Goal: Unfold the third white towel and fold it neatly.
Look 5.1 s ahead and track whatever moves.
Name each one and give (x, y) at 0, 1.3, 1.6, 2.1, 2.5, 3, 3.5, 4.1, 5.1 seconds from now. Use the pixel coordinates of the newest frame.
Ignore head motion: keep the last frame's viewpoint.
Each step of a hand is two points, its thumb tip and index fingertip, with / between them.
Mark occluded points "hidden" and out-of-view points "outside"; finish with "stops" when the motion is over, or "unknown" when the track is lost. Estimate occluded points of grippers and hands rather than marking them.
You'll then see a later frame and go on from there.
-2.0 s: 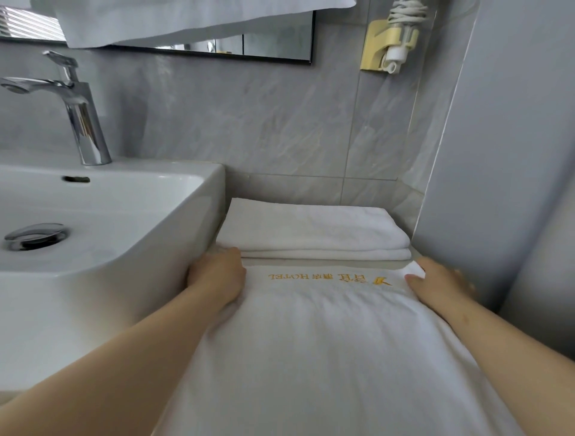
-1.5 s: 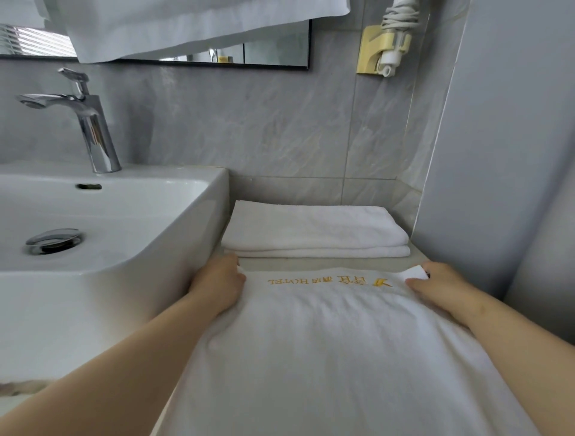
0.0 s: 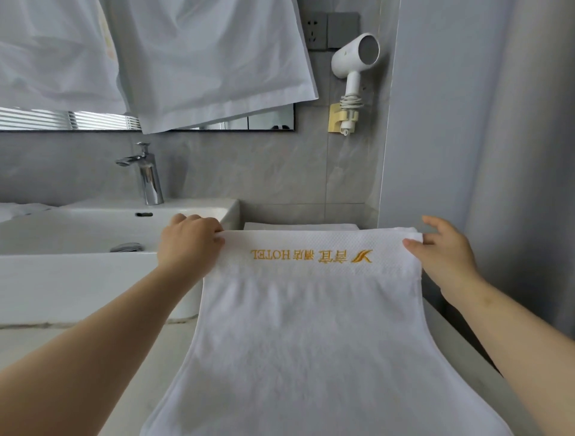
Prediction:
white hotel towel with gold logo: (314, 346) (311, 321) (313, 328) (315, 335) (316, 338) (315, 352) (313, 361) (308, 369) (314, 371)
left hand: (216, 231)/(218, 227) (259, 320)/(255, 299) (235, 344)/(227, 316) (216, 364)/(220, 345) (199, 379)/(204, 382) outside/(223, 427) (295, 368)/(299, 331) (230, 374)/(244, 342) (260, 299)/(273, 292)
right hand: (404, 239)/(410, 220) (363, 321)/(363, 304) (396, 346)/(406, 341) (448, 385)/(442, 366) (460, 385)/(445, 387) outside/(443, 431) (309, 377)/(312, 337) (365, 431)/(355, 352) (361, 303)/(355, 301)

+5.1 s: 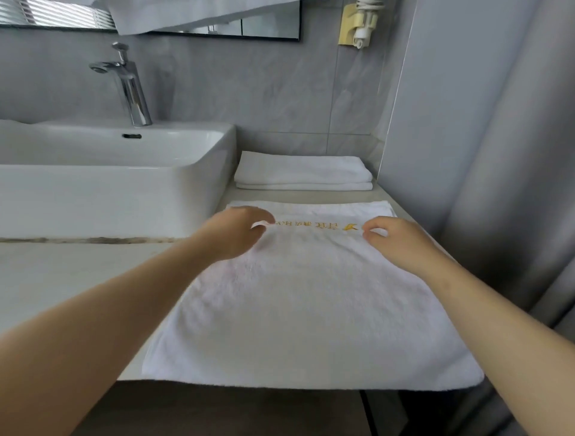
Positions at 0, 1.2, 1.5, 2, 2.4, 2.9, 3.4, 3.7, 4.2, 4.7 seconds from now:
white hotel towel with gold logo: (313, 288) (310, 277) (308, 270) (314, 275) (312, 296) (314, 307) (304, 316) (310, 314) (313, 302) (314, 277)
left hand: (261, 222)/(275, 217) (277, 209)/(266, 212) (279, 197)/(271, 200) (273, 212)/(270, 211) (268, 225)/(268, 223) (263, 232)/(260, 230) (251, 218)/(252, 215) (252, 232)/(252, 216) (260, 201)/(263, 192) (257, 187)/(261, 180)
right hand: (363, 229)/(356, 228) (348, 211)/(359, 210) (347, 202)/(359, 202) (344, 217)/(350, 217) (346, 226)/(354, 223) (354, 231)/(359, 225) (370, 220)/(361, 215) (369, 214)/(361, 204) (380, 196)/(381, 197) (378, 189)/(376, 185)

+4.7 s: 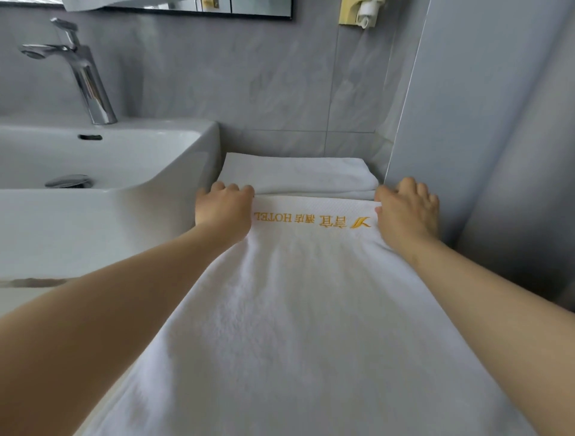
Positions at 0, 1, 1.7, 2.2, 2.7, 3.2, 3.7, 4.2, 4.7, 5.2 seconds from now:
white hotel towel with gold logo: (310, 315) (307, 287) (308, 293) (308, 293) (306, 313) (312, 297) (304, 288) (308, 291) (307, 292) (311, 306)
left hand: (239, 202)/(244, 192) (316, 228)/(322, 217) (313, 249)/(308, 228) (292, 287)/(296, 254) outside/(282, 354) (185, 404)/(250, 374) (145, 330)/(162, 338) (175, 344)/(198, 289) (162, 308)/(174, 302) (183, 305)/(185, 265)
right hand: (389, 204)/(386, 198) (355, 214)/(349, 220) (335, 261)/(353, 234) (332, 291)/(338, 252) outside/(310, 374) (384, 416)/(347, 379) (454, 371)/(435, 362) (458, 351)/(440, 309) (446, 285)/(441, 274) (466, 260)/(463, 266)

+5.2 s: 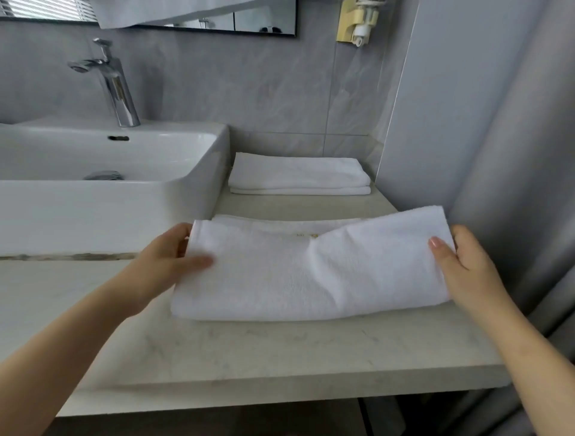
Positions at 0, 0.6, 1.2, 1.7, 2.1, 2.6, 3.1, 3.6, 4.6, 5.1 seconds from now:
white hotel towel with gold logo: (314, 270) (315, 239) (322, 251) (320, 252) (315, 254) (311, 250) (313, 255) stops
left hand: (220, 267)/(217, 240) (218, 200)/(213, 206) (232, 213)/(229, 208) (227, 208)/(229, 210) (226, 215)/(224, 215) (279, 243)/(283, 227) (268, 252)/(265, 229) (305, 254)/(302, 234) (289, 246)/(297, 234) (232, 244)/(225, 235)
right hand: (431, 236)/(429, 241) (404, 206)/(402, 212) (390, 219)/(396, 230) (391, 221)/(396, 229) (393, 228)/(397, 236) (292, 245)/(291, 232) (350, 258)/(368, 237) (405, 255)/(423, 261) (316, 254)/(314, 237) (389, 253)/(398, 254)

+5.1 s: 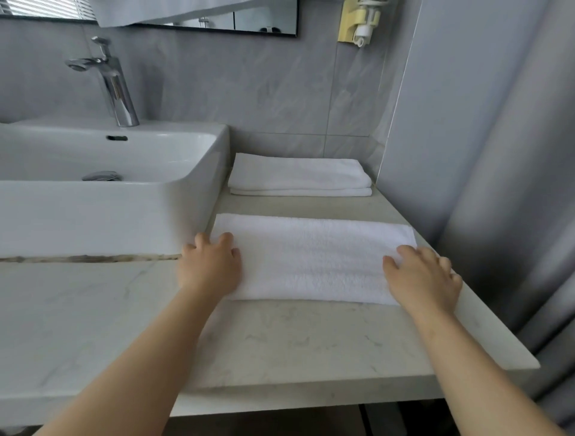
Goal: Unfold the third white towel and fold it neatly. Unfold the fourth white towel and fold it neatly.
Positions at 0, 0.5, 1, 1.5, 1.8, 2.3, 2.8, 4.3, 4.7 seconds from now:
white hotel towel with gold logo: (314, 259) (320, 250) (311, 180) (302, 159) (301, 166) (301, 167) (298, 170) (268, 120) hidden
left hand: (232, 246)/(225, 237) (251, 213)/(252, 204) (240, 159)/(243, 151) (247, 141)/(248, 136) (249, 152)/(251, 148) (273, 159)/(272, 143) (275, 168)/(274, 163) (117, 280)/(108, 258) outside
right hand: (391, 255)/(400, 256) (397, 237)/(411, 237) (370, 171)/(378, 167) (353, 147)/(360, 143) (347, 153)/(354, 148) (323, 153)/(333, 136) (315, 166)/(318, 164) (145, 265)/(158, 242) outside

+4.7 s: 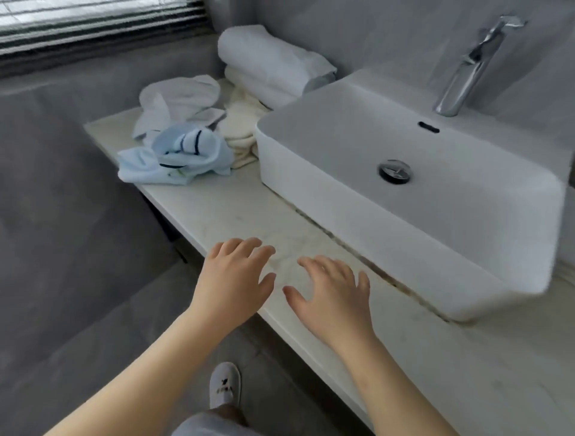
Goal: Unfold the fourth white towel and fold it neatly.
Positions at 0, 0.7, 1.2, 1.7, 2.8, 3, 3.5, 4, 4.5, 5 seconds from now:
white hotel towel with gold logo: (178, 103) (178, 103) (178, 103) (178, 103) (183, 93) (182, 75) (161, 74) (257, 144) (399, 288) (520, 403)
left hand: (277, 270)/(276, 242) (184, 195)/(182, 178) (183, 127)/(182, 117) (194, 123)/(187, 96) (178, 96)/(177, 82) (168, 72)/(164, 58) (159, 69)/(157, 71) (263, 134)/(266, 130) (423, 274)/(427, 277) (573, 391)/(550, 393)
right hand: (283, 280)/(297, 251) (214, 181)/(228, 164) (222, 129)/(220, 109) (192, 128)/(220, 114) (210, 125)/(225, 114) (210, 88)/(218, 75) (183, 51)/(193, 53) (299, 138)/(287, 133) (476, 281)/(429, 269) outside/(574, 390)

